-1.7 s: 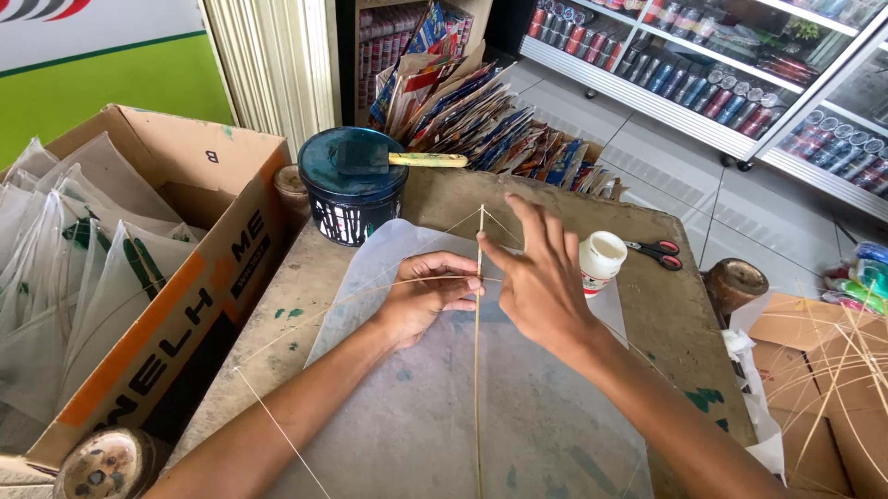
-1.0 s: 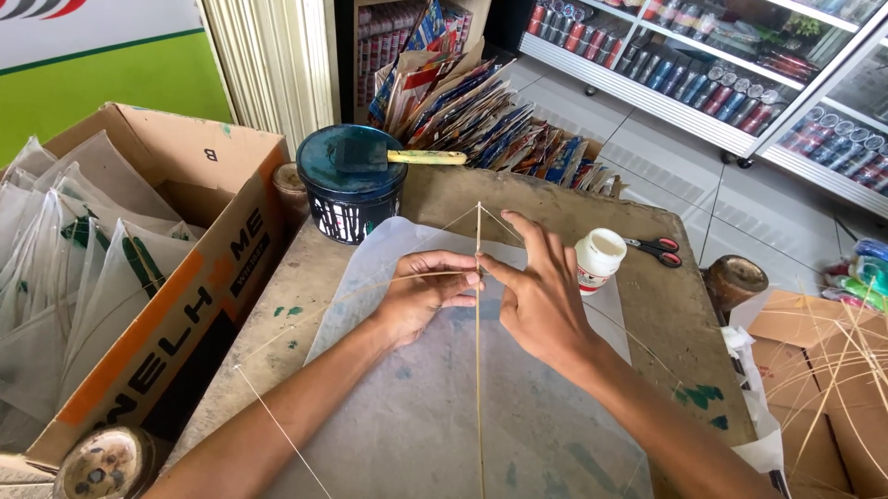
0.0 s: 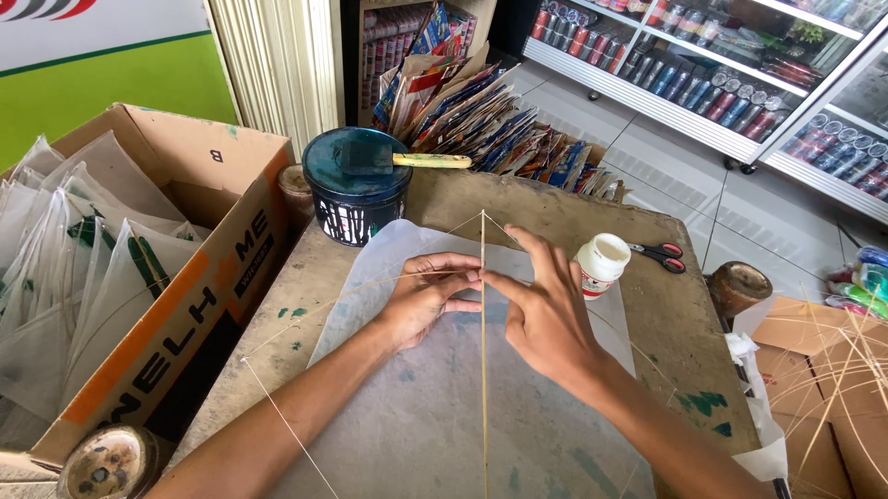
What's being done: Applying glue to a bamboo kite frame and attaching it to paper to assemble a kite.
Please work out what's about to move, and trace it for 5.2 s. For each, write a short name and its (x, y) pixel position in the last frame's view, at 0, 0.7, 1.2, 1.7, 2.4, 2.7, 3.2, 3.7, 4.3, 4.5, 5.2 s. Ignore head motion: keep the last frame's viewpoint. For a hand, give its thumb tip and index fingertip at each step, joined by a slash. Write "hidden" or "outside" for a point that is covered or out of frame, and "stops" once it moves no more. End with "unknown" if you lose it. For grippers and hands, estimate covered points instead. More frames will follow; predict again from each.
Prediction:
right hand: (523, 301)/(486, 281) (524, 305)/(485, 282) (590, 259)/(583, 227) (589, 270)/(615, 218) (568, 277)/(591, 253) (569, 275)/(591, 250) (568, 269)/(590, 255) (525, 303)/(490, 278) (518, 298)/(483, 277) (518, 301)/(477, 282) (521, 301)/(478, 273)

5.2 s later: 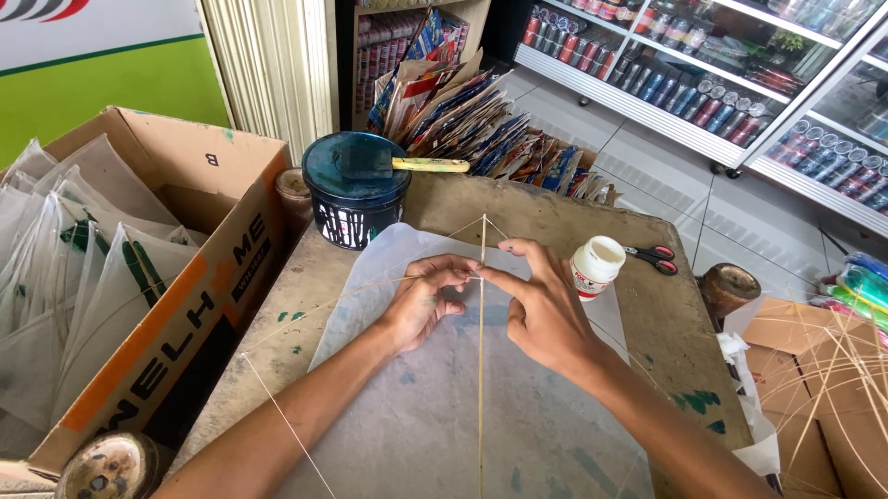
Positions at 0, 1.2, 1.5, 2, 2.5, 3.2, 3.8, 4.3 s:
right hand: (522, 302)/(480, 275) (520, 304)/(480, 287) (521, 342)/(481, 339) (520, 337)/(466, 343) (520, 345)/(465, 357) (520, 330)/(474, 309) (529, 393)/(458, 381) (533, 400)/(470, 382)

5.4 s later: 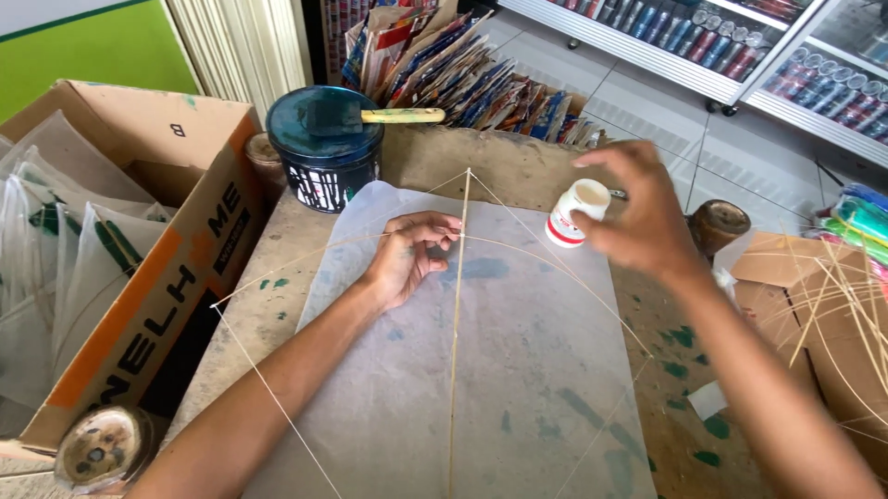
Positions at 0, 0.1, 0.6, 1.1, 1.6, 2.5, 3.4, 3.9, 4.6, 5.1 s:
right hand: (577, 230)/(577, 167) (588, 221)/(594, 176) (556, 240)/(571, 205) (557, 237)/(574, 206) (571, 235)/(583, 205) (589, 234)/(596, 204) (590, 236)/(594, 204) (589, 237)/(598, 209) (496, 326)/(451, 296) (502, 321)/(448, 296)

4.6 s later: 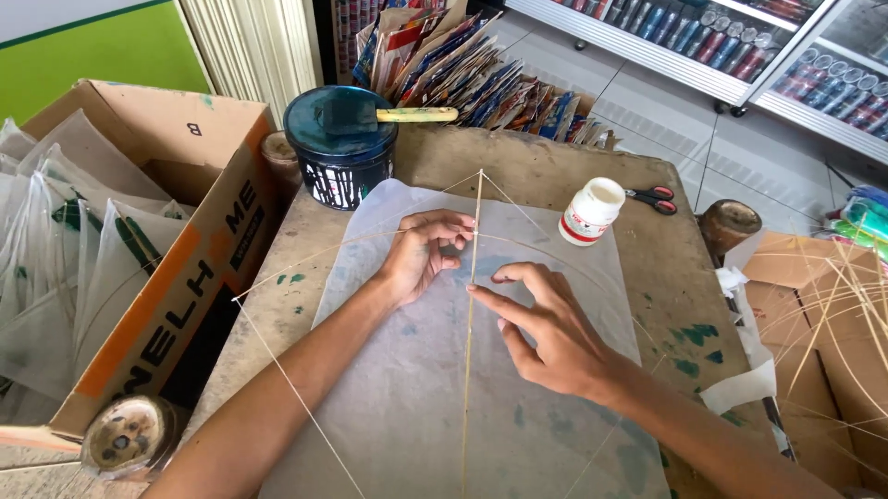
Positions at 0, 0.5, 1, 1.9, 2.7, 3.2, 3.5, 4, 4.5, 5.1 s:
right hand: (510, 319)/(466, 289) (515, 314)/(463, 289) (515, 347)/(462, 356) (518, 307)/(467, 284) (510, 338)/(459, 319) (502, 331)/(469, 324) (497, 341)/(462, 341) (506, 330)/(470, 323) (509, 350)/(455, 336) (520, 380)/(447, 379)

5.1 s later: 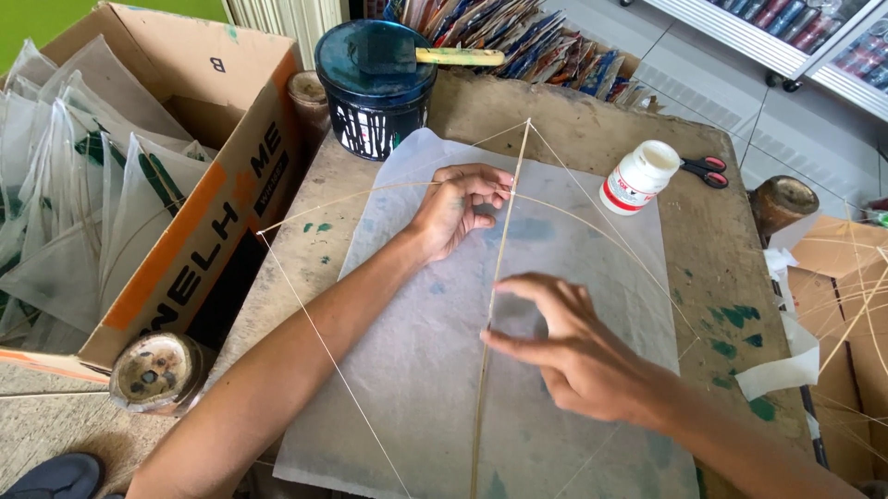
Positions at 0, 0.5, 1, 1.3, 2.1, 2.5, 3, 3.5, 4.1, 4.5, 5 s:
bamboo kite frame with string: (495, 281) (508, 277) (520, 277) (525, 275) (528, 275) (530, 285) (525, 290) (524, 289) (532, 273) (529, 277) (526, 279)
left hand: (491, 189)/(512, 180) (492, 181)/(509, 169) (489, 178)/(508, 174) (479, 230)/(484, 241) (500, 324)/(536, 302) (500, 316)/(528, 296) (504, 326)/(526, 325) (490, 326)/(522, 330) (495, 316)/(503, 313) (522, 336)/(526, 318) (525, 327)/(530, 317)
right hand: (554, 350)/(480, 344) (494, 413)/(540, 306) (507, 397)/(567, 311) (512, 396)/(570, 315) (514, 390)/(582, 319) (517, 387)/(586, 321) (512, 370)/(574, 307) (511, 374)/(570, 308) (514, 381)/(583, 315) (515, 375)/(584, 309) (643, 206)/(689, 164)

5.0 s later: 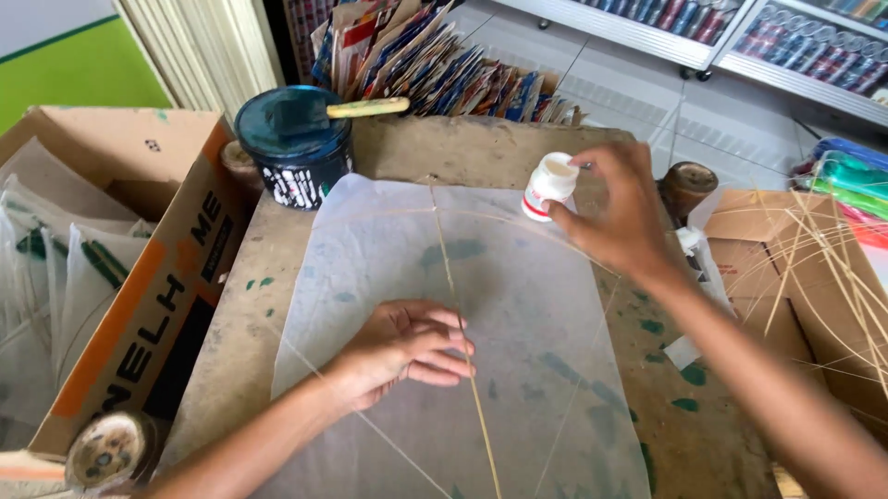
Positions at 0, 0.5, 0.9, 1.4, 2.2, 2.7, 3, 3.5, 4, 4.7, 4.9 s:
left hand: (456, 336)/(464, 326) (465, 380)/(472, 348) (465, 374)/(471, 345) (466, 374)/(473, 343) (460, 379)/(439, 351) (462, 355)/(461, 347) (465, 372)/(469, 364) (453, 322)/(459, 315) (453, 327)/(455, 327) stops
right hand: (545, 207)/(574, 164) (533, 205)/(543, 175) (525, 213)/(547, 187) (526, 216)/(551, 187) (483, 379)/(484, 305) (463, 376)/(483, 305) (489, 333)/(494, 289) (476, 301)/(484, 262) (463, 315)/(459, 280) (475, 298)/(453, 286) (476, 297)/(455, 288)

